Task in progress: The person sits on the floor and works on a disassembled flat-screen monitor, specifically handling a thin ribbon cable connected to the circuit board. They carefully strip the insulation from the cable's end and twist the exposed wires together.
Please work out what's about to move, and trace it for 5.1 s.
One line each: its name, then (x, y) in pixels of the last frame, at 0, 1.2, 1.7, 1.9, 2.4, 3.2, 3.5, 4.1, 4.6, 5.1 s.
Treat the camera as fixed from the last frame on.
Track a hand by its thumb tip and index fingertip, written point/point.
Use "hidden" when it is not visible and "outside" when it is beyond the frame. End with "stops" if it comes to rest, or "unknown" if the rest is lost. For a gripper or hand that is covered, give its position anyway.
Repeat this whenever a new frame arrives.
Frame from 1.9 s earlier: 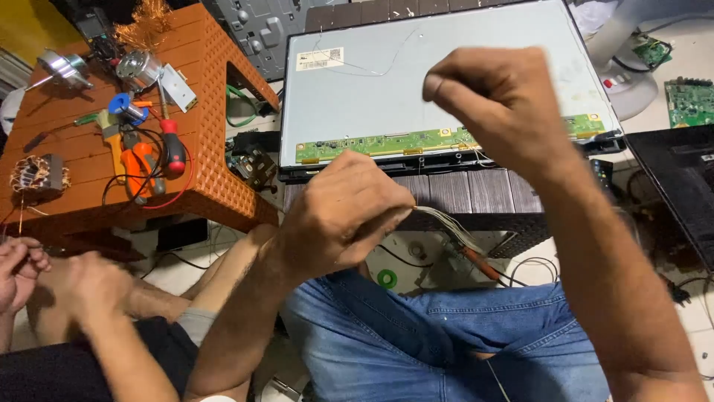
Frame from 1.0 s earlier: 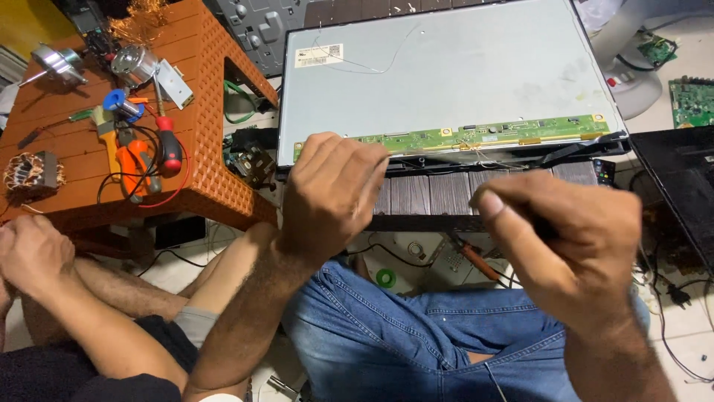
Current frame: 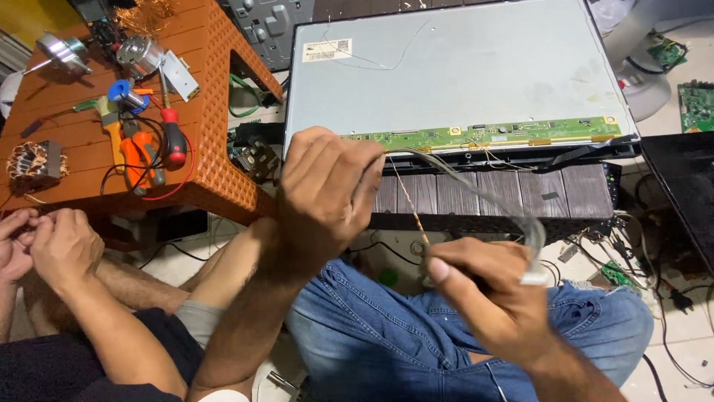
grey multi-wire cable with white connector: (460, 179) (434, 161) (461, 253) (456, 215) (478, 199) (469, 260) (444, 236) (451, 229) (443, 211) (433, 201)
thin copper-coloured wire strand: (411, 207) (406, 209) (424, 193) (430, 201) (449, 225) (416, 206) (420, 211) (428, 222) (437, 234) (414, 226)
left hand: (385, 155)/(382, 151) (378, 156)/(380, 157) (418, 241)/(420, 240) (398, 205)/(400, 199) (383, 181)/(382, 179) (409, 249)/(410, 247) (410, 232)/(409, 235) (406, 222)/(409, 225) (396, 208)/(396, 209) (382, 204)/(386, 206)
right hand: (433, 270)/(419, 268) (424, 260)/(412, 256) (427, 139)/(418, 148) (395, 199)/(389, 206) (478, 257)/(465, 253) (415, 160)/(407, 168) (498, 136)/(485, 149) (507, 242)/(504, 252) (506, 258)/(491, 277) (439, 253)/(454, 267)

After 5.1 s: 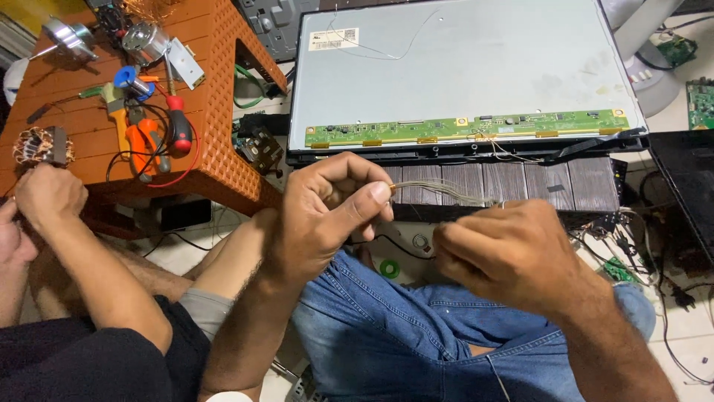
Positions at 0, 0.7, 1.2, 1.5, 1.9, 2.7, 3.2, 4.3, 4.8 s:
grey multi-wire cable with white connector: (437, 188) (424, 198) (428, 239) (458, 260) (453, 211) (449, 215) (475, 286) (462, 245) (494, 294)
thin copper-coloured wire strand: (417, 214) (454, 229) (443, 197) (436, 202) (453, 245) (445, 228) (440, 219) hidden (430, 254)
left hand: (387, 190)/(391, 193) (404, 203)/(405, 200) (420, 244)/(418, 241) (421, 253)/(420, 251) (406, 210)/(406, 214) (411, 219)/(408, 218) (437, 278)/(434, 278) (417, 242)/(419, 247) (422, 277)/(423, 271)
right hand: (442, 242)/(456, 255) (471, 254)/(503, 294) (461, 137)/(474, 147) (449, 149)/(452, 159) (505, 281)/(497, 288) (485, 290)/(499, 312) (433, 147)/(433, 165) (511, 197)/(502, 215) (402, 202)/(400, 214)

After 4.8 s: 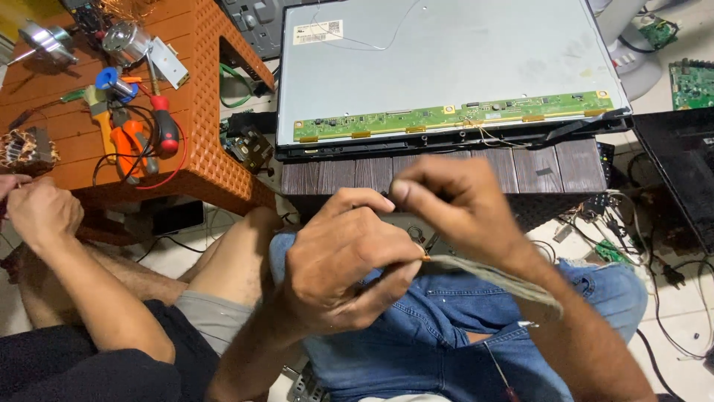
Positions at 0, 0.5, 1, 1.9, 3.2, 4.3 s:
grey multi-wire cable with white connector: (489, 272) (478, 210) (469, 173) (458, 122) (455, 93) (411, 22)
left hand: (417, 260)/(418, 254) (383, 204)/(385, 199) (428, 250)/(421, 253) (402, 126)/(400, 124) (410, 38)/(409, 44) (395, 21)/(399, 26)
right hand: (395, 189)/(394, 202) (474, 302)/(463, 297) (441, 156)/(439, 158) (497, 167)/(477, 174) (419, 46)/(418, 41) (416, 31)/(423, 23)

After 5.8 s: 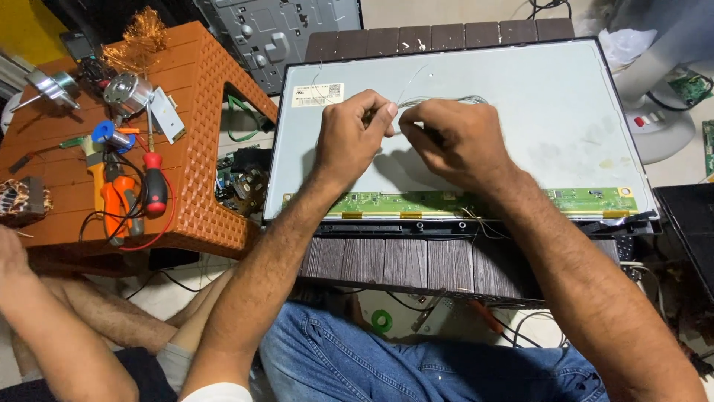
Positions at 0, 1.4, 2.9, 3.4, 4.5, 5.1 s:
grey multi-wire cable with white connector: (435, 99) (423, 146) (436, 80) (421, 99) (425, 130) (428, 144)
left hand: (392, 105)/(395, 126) (418, 152)/(418, 161) (369, 93)/(372, 95) (390, 105)/(389, 106) (403, 129)/(406, 123) (414, 146)/(416, 146)
right hand: (404, 122)/(403, 122) (402, 121)/(403, 118) (424, 99)/(402, 99) (405, 122)/(398, 117) (421, 103)/(425, 107) (413, 116)/(414, 121)

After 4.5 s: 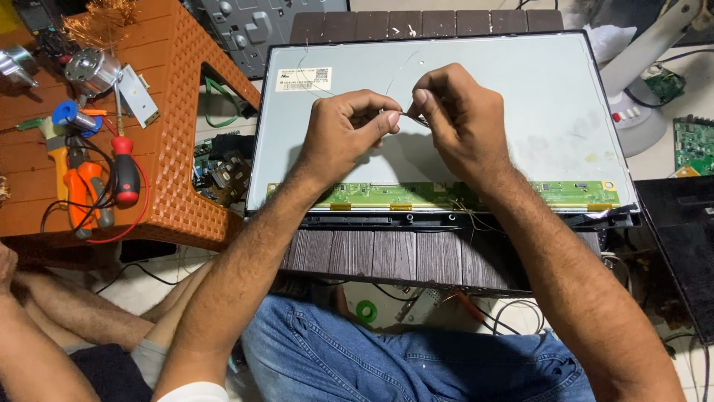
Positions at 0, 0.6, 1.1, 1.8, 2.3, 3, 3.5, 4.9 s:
grey multi-wire cable with white connector: (418, 119) (421, 134) (427, 135) (424, 125) (422, 128) (418, 125) (403, 94) (433, 116)
left hand: (396, 117)/(399, 112) (407, 135)/(409, 136) (403, 133)/(405, 135) (401, 130)/(407, 124) (400, 123)/(402, 130) (400, 109)/(399, 112) (367, 83)/(365, 94) (361, 80)/(363, 86)
right hand: (416, 91)/(420, 96) (407, 105)/(407, 110) (415, 96)/(416, 103) (413, 95)/(418, 102) (412, 95)/(419, 103) (397, 123)/(404, 133) (396, 129)/(389, 138) (386, 141)/(378, 144)

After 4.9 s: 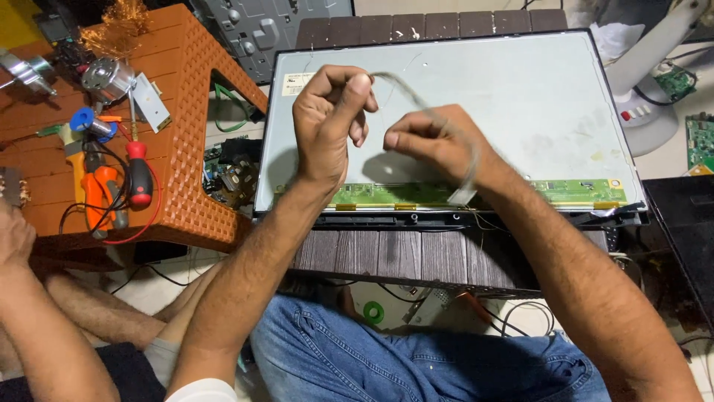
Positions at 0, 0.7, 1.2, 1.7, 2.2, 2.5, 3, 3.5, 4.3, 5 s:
grey multi-wire cable with white connector: (435, 115) (446, 141) (443, 156) (437, 95) (456, 146) (444, 153) (433, 106) (429, 109) (424, 133) (438, 100)
left hand: (364, 81)/(367, 87) (406, 133)/(407, 136) (392, 118)/(395, 119) (365, 85)/(366, 91) (424, 148)/(425, 147) (411, 142)/(415, 146) (361, 80)/(363, 90) (383, 104)/(382, 112) (402, 119)/(410, 118) (366, 82)/(368, 90)
right hand: (390, 141)/(383, 144) (463, 73)/(460, 79) (400, 126)/(393, 135) (411, 125)/(408, 132) (463, 67)/(466, 87) (429, 98)/(428, 111) (382, 152)/(380, 163) (448, 81)/(440, 90) (409, 101)/(406, 109) (399, 137)/(390, 144)

